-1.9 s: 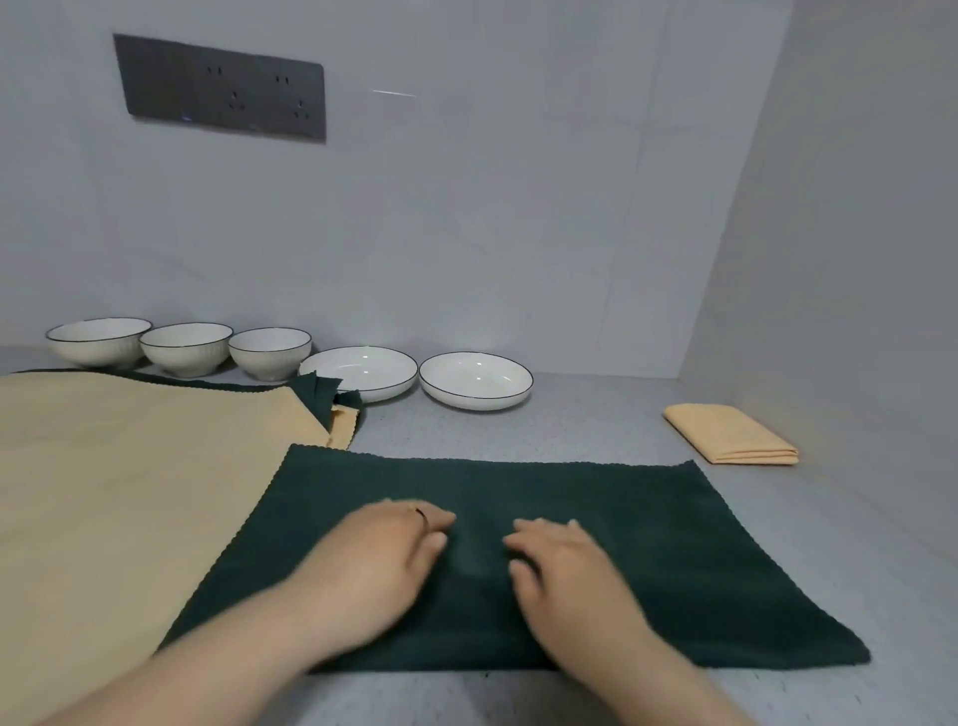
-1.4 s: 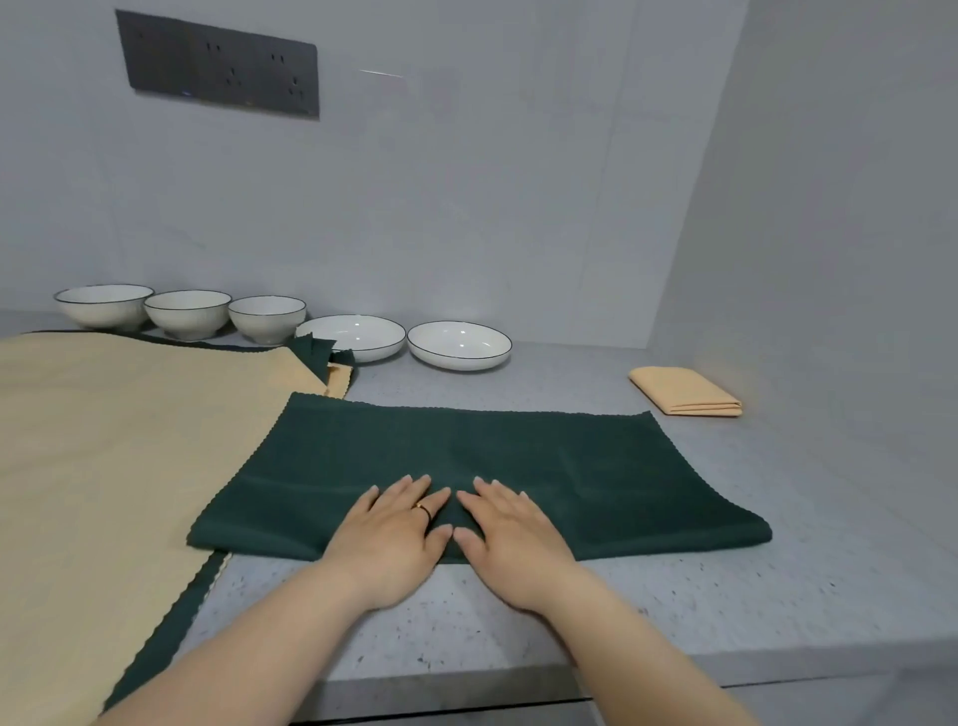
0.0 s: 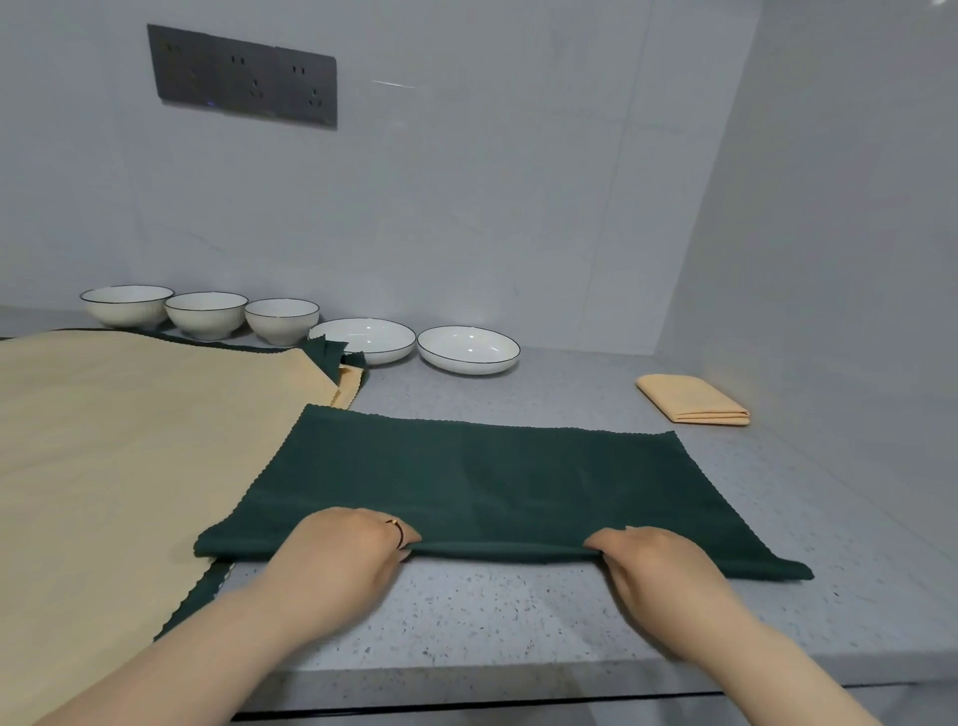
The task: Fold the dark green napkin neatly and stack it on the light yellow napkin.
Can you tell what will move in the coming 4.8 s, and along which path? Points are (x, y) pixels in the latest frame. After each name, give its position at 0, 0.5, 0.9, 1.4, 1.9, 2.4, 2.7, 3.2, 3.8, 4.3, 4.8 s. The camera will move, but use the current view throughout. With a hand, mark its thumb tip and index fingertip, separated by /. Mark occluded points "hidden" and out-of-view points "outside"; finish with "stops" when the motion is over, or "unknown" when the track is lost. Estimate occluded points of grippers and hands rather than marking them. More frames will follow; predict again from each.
dark green napkin: (494, 486) (495, 505) (483, 488) (484, 479) (488, 479) (460, 480) (479, 482) (483, 483) (462, 488) (425, 495) (442, 509)
left hand: (395, 567)/(399, 590) (394, 459)/(402, 469) (406, 446)/(409, 449) (403, 431)/(409, 437) (455, 446)/(450, 411) (453, 458)/(443, 426) (456, 461)/(443, 427) (394, 460)/(372, 423) (353, 471)/(340, 453) (327, 502)/(328, 523) (369, 529)/(379, 560)
right hand: (620, 564)/(590, 564) (596, 471)/(578, 481) (564, 444)/(553, 449) (560, 435)/(552, 443) (554, 433)/(545, 438) (457, 458)/(454, 433) (505, 459)/(520, 431) (616, 460)/(639, 447) (488, 498)/(489, 437) (479, 509)/(466, 454) outside/(382, 566)

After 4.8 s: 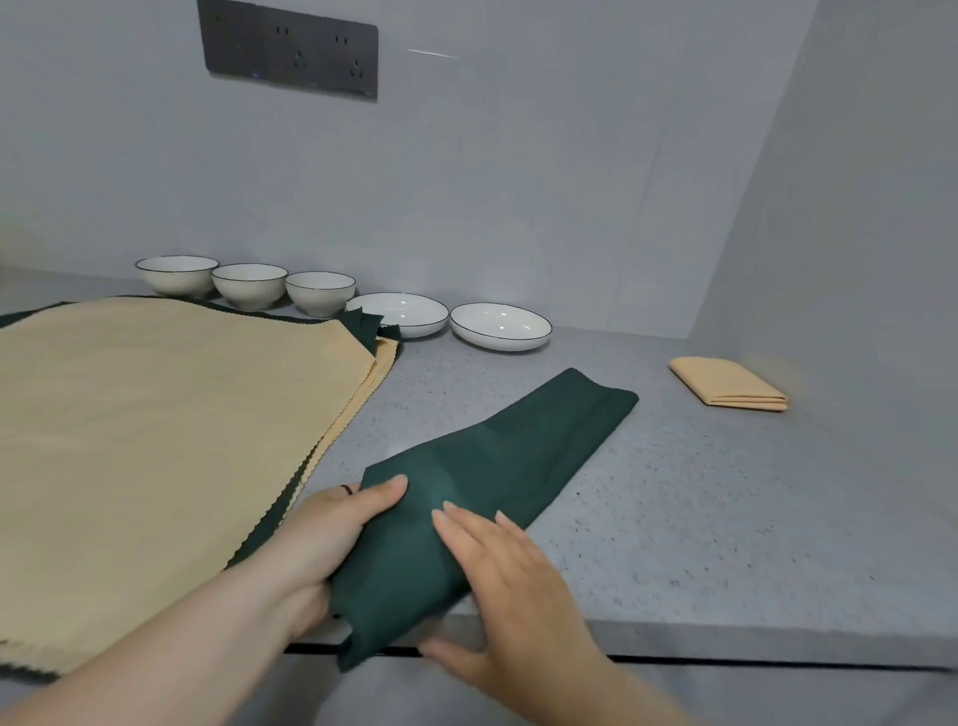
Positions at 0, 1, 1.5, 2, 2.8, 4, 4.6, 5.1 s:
dark green napkin: (482, 472) (565, 414) (542, 432) (550, 434) (536, 426) (542, 440) (543, 446) (553, 447)
left hand: (413, 486)/(423, 515) (502, 500)/(500, 509) (489, 457)/(483, 415) (531, 458)/(537, 462) (537, 465)/(531, 422) (505, 393)/(502, 378) (494, 393)/(500, 374) (535, 399)/(532, 370)
right hand: (409, 670)/(425, 522) (585, 374)/(577, 386) (557, 401)/(554, 400) (537, 400)/(546, 411) (582, 444)/(587, 459) (566, 405)/(563, 407) stops

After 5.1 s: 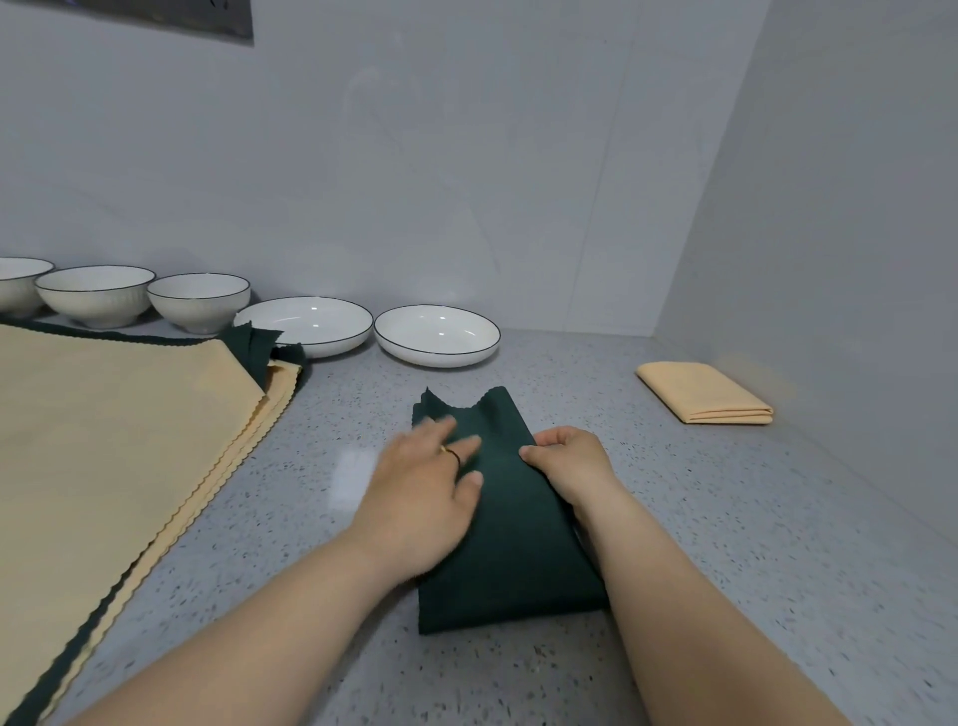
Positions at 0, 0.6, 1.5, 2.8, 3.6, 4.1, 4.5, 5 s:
dark green napkin: (504, 512) (502, 496) (508, 511) (447, 690) (480, 559) (444, 535) (459, 535) (461, 537)
left hand: (477, 453)/(473, 406) (500, 524)/(490, 466) (493, 500)/(491, 444) outside/(457, 653) (406, 591)/(351, 641) (397, 521)/(356, 554) (439, 505)/(426, 450) (436, 510)/(426, 454)
right hand: (518, 448)/(521, 444) (588, 540)/(591, 503) (494, 423)/(500, 394) outside/(470, 657) (517, 564)/(498, 545) (465, 491)/(475, 519) (466, 489)/(475, 520) (511, 546)/(526, 511)

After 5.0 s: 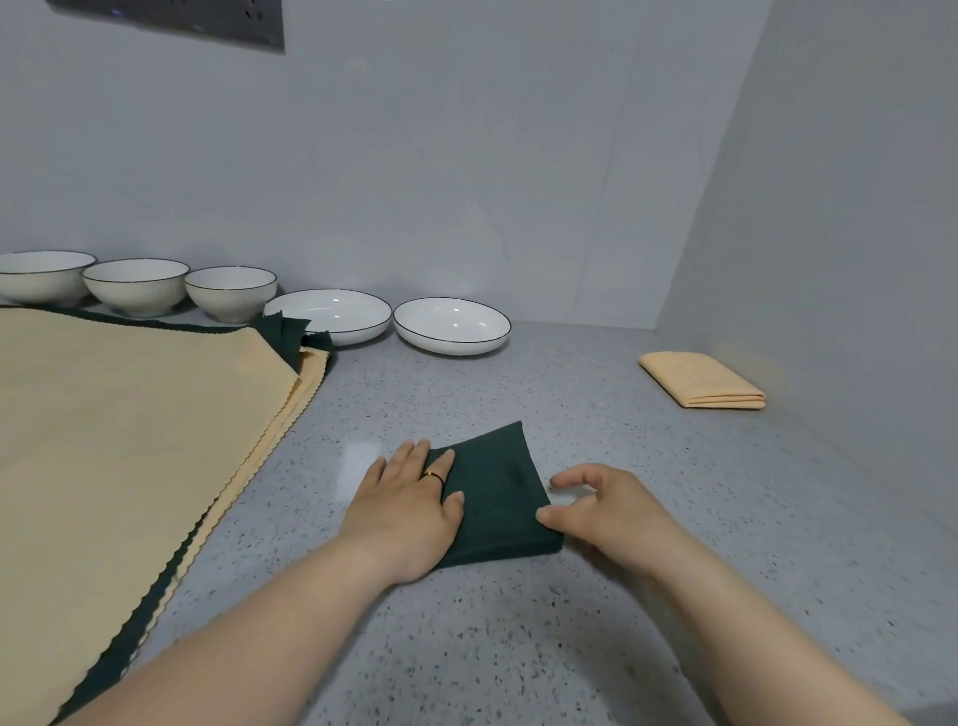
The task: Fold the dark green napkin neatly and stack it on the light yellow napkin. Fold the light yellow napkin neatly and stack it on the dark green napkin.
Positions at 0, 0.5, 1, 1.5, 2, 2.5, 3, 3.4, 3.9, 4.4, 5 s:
dark green napkin: (482, 498) (473, 511) (477, 509) (472, 565) (492, 558) (616, 427) (696, 397) (711, 347) (699, 365) (690, 378) (707, 371)
left hand: (460, 475)/(449, 428) (456, 479)/(448, 428) (468, 479)/(451, 431) (479, 528)/(449, 486) (492, 517)/(483, 502) (560, 392)/(562, 381) (651, 383)/(628, 380) (682, 343)/(652, 315) (687, 362)/(667, 342) (680, 365)/(667, 359) (544, 383)/(562, 388)
right hand: (527, 504)/(540, 477) (474, 456)/(450, 429) (476, 472)/(482, 428) (483, 527)/(483, 458) (501, 506)/(542, 426) (646, 419)/(633, 413) (717, 387)/(711, 380) (736, 340)/(733, 333) (733, 357)/(723, 326) (702, 368)/(695, 361) (668, 371)/(651, 372)

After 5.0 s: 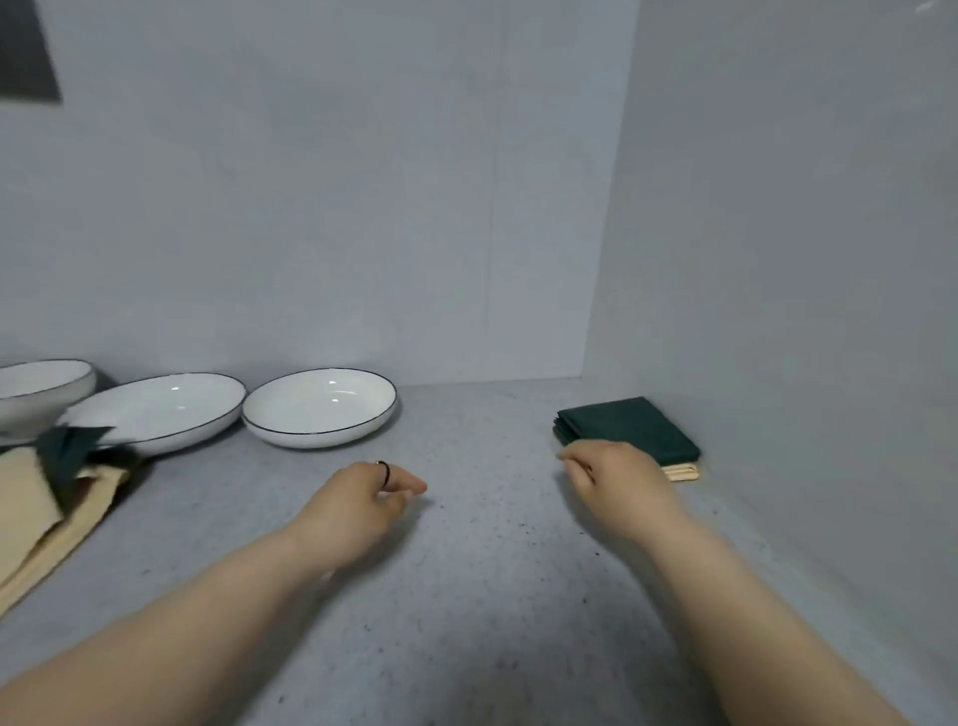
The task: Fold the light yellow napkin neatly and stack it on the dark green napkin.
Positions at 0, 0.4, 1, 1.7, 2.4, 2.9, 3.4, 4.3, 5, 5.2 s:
light yellow napkin: (21, 501) (21, 501) outside outside (200, 710) (266, 628) (274, 635) (238, 659) (261, 642) (267, 637)
left hand: (405, 485)/(429, 489) outside outside outside unknown
right hand: (564, 450)/(551, 448) (291, 617)/(279, 604) unknown

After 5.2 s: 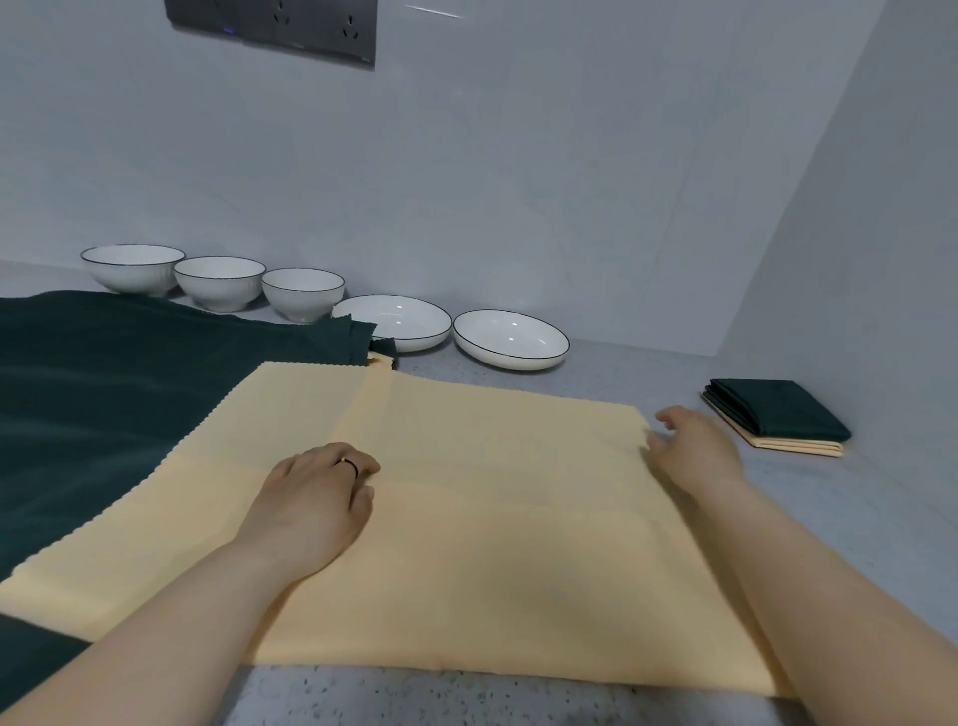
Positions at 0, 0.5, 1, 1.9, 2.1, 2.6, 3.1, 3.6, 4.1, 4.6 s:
light yellow napkin: (427, 512) (472, 551) (503, 626) (492, 515) (488, 513) (490, 518) (492, 521) (511, 521) (545, 523) (549, 514)
left hand: (370, 458)/(385, 438) (428, 497)/(427, 472) (380, 581)/(370, 576) (379, 401)/(377, 404) (376, 404)/(374, 409) (361, 416)/(363, 424) (388, 405)/(379, 406) (596, 623)/(526, 510) (515, 583)/(521, 520) (387, 515)/(386, 459)
right hand: (650, 430)/(656, 409) (619, 563)/(623, 537) (716, 597)/(737, 601) (640, 431)/(628, 438) (628, 429)/(619, 435) (633, 433)/(628, 442) (620, 431)/(626, 439) (569, 499)/(531, 478) (629, 658)/(556, 513) (747, 575)/(759, 528)

